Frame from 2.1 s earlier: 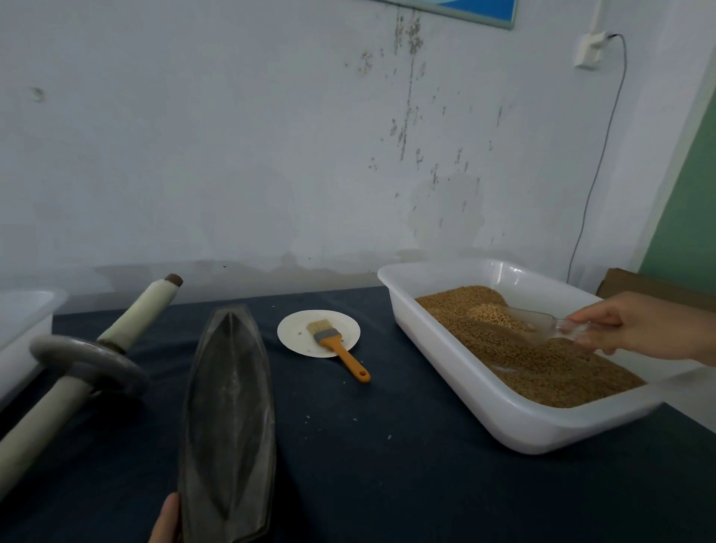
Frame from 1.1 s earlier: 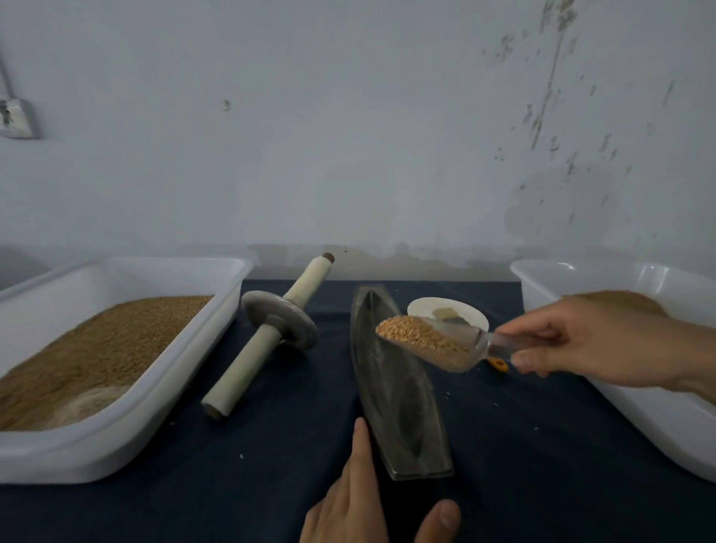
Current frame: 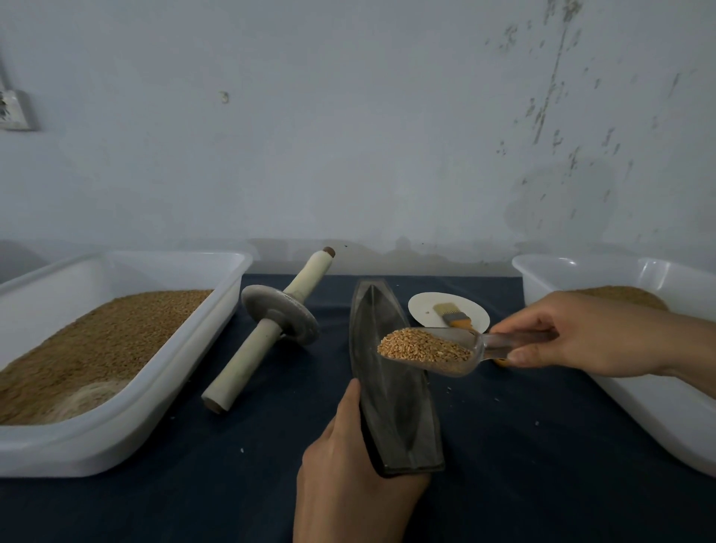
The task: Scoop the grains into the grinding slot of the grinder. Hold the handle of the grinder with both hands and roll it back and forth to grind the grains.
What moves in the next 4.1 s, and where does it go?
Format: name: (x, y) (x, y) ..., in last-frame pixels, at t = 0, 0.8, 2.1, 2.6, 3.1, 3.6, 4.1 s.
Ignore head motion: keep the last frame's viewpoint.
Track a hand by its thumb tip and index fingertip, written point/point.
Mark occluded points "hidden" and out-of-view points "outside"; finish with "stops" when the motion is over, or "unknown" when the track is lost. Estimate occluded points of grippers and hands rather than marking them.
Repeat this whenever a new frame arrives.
clear plastic scoop: (443, 349) (442, 340) (432, 320) (464, 294) hidden hidden hidden
right hand: (507, 358)/(478, 342) (500, 337)/(473, 316) (489, 323)/(481, 327) (521, 316)/(507, 305) unknown

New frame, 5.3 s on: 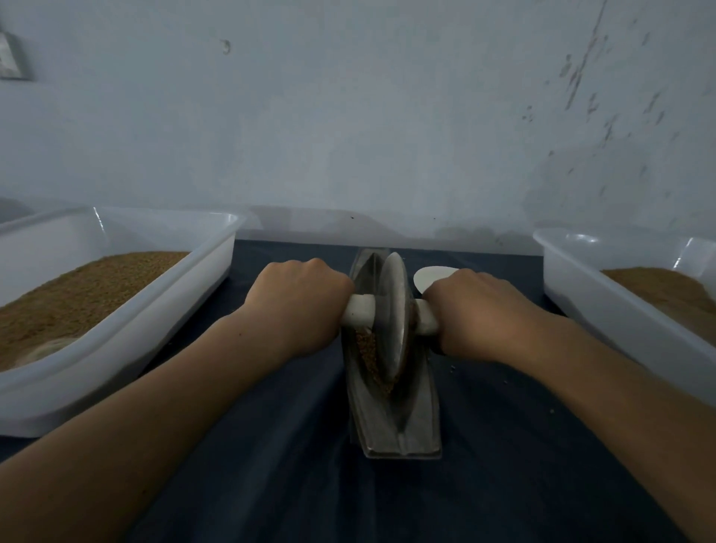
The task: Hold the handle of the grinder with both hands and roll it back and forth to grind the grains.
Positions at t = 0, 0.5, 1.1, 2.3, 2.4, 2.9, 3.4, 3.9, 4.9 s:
metal grinding wheel with white-wrapped handles: (392, 315) (386, 312) (389, 317) (390, 315) (401, 325) (397, 318) (389, 294) (385, 284) (378, 292)
left hand: (329, 309)/(328, 303) (324, 313)/(327, 306) (323, 326)/(321, 318) (322, 318)/(318, 305) (315, 323)/(315, 307) (327, 315)/(322, 302) (328, 301)/(322, 291) (332, 282)/(323, 275) (333, 301)/(319, 290)
right hand: (435, 329)/(443, 318) (437, 327)/(442, 315) (442, 331)/(446, 318) (445, 329)/(452, 316) (451, 346)/(461, 326) (447, 338)/(451, 326) (441, 308)/(451, 296) (429, 292)/(434, 282) (427, 296)/(445, 291)

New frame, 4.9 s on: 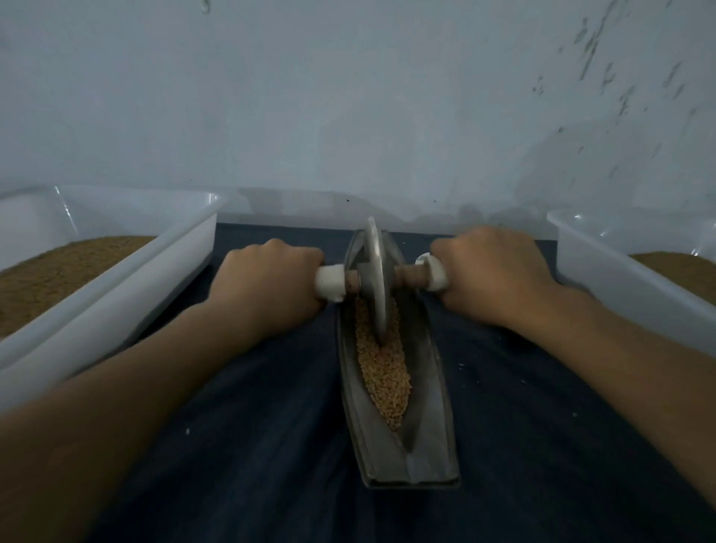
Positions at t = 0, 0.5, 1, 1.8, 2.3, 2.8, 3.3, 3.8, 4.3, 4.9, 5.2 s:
metal grinding wheel with white-wrapped handles: (377, 280) (388, 308) (389, 289) (384, 298) (377, 273) (379, 269) (379, 288) (401, 315) (402, 322) (398, 325) (375, 262)
left hand: (326, 291)/(310, 278) (310, 303)/(293, 293) (325, 293)/(312, 284) (322, 304)/(316, 294) (322, 286)/(317, 280) (314, 272)/(311, 272) (313, 287)/(305, 284) (304, 310)/(297, 298) (302, 319)/(297, 306) (308, 321)/(299, 311) (322, 260)/(316, 261)
right hand: (432, 284)/(453, 278) (459, 310)/(472, 297) (433, 310)/(429, 276) (444, 313)/(457, 298) (422, 285)/(441, 276) (425, 275)/(439, 268) (429, 287)/(441, 277) (455, 331)/(475, 319) (462, 344)/(478, 327) (458, 333)/(481, 320) (424, 268)/(433, 263)

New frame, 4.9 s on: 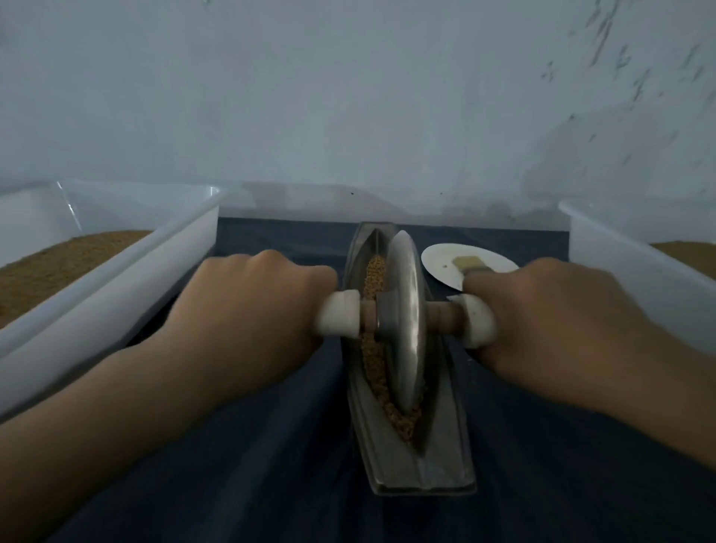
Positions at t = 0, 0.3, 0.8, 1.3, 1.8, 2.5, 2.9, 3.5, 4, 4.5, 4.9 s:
metal grinding wheel with white-wrapped handles: (404, 317) (380, 253) (386, 262) (387, 269) (400, 291) (390, 257) (395, 275) (392, 258) (385, 260) (389, 256) (398, 305)
left hand: (310, 313)/(301, 302) (325, 251)/(319, 252) (328, 258)/(323, 256) (326, 279)/(321, 275) (326, 277)/(317, 272) (334, 245)/(331, 243) (327, 266)/(325, 262) (337, 243)/(332, 241) (324, 257)/(321, 253) (329, 255)/(323, 252) (303, 304)/(299, 297)
right hand: (468, 324)/(492, 311) (431, 258)/(440, 252) (431, 273)/(448, 265) (436, 276)/(454, 265) (448, 293)/(464, 284) (436, 266)/(446, 259) (447, 288)/(464, 281) (444, 268)/(449, 265) (434, 270)/(449, 263) (430, 268)/(449, 267) (474, 323)/(488, 307)

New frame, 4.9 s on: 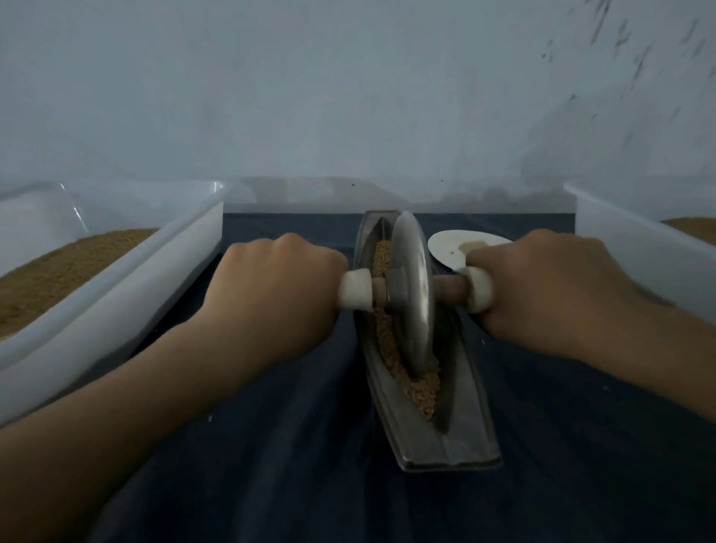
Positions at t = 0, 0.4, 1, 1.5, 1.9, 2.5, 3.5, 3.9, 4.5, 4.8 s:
metal grinding wheel with white-wrapped handles: (411, 291) (407, 267) (391, 266) (406, 248) (392, 249) (402, 249) (393, 245) (405, 276) (400, 266) (402, 280)
left hand: (316, 294)/(311, 288) (336, 265)/(330, 256) (334, 276)/(321, 268) (339, 251)/(333, 241) (338, 252)/(327, 248) (339, 245)/(330, 237) (337, 251)/(322, 246) (330, 271)/(324, 266) (327, 259)/(321, 253) (328, 292)/(318, 284)
right hand: (486, 307)/(500, 289) (461, 281)/(476, 273) (452, 269)/(463, 263) (451, 264)/(465, 257) (443, 252)/(458, 242) (450, 258)/(463, 255) (443, 245)/(461, 239) (466, 275)/(480, 267) (463, 269)/(478, 262) (482, 290)/(498, 278)

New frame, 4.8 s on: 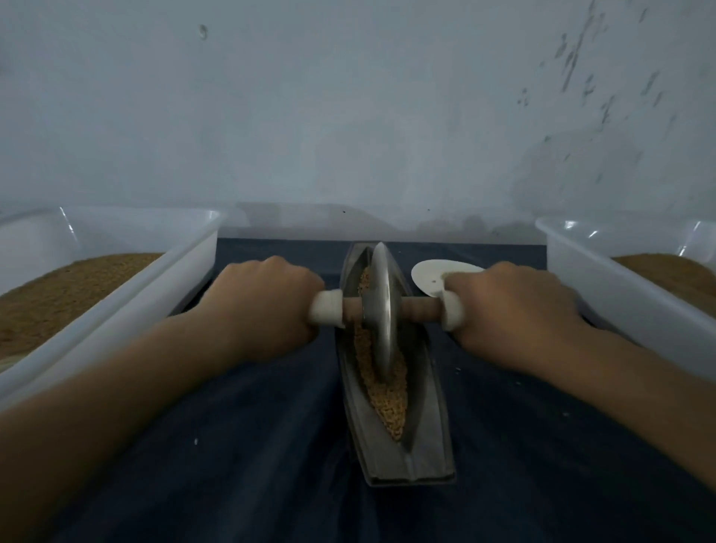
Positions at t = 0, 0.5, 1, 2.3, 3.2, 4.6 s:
metal grinding wheel with white-wrapped handles: (383, 310) (382, 289) (386, 278) (388, 308) (385, 297) (380, 282)
left hand: (313, 320)/(304, 312) (320, 300)/(310, 293) (328, 276)/(323, 266) (322, 309)/(316, 300) (307, 301)/(303, 291) (313, 284)/(306, 280)
right hand: (458, 320)/(471, 310) (445, 307)/(457, 303) (432, 287)/(444, 285) (444, 309)/(459, 303) (442, 303)/(452, 299) (414, 295)/(428, 284)

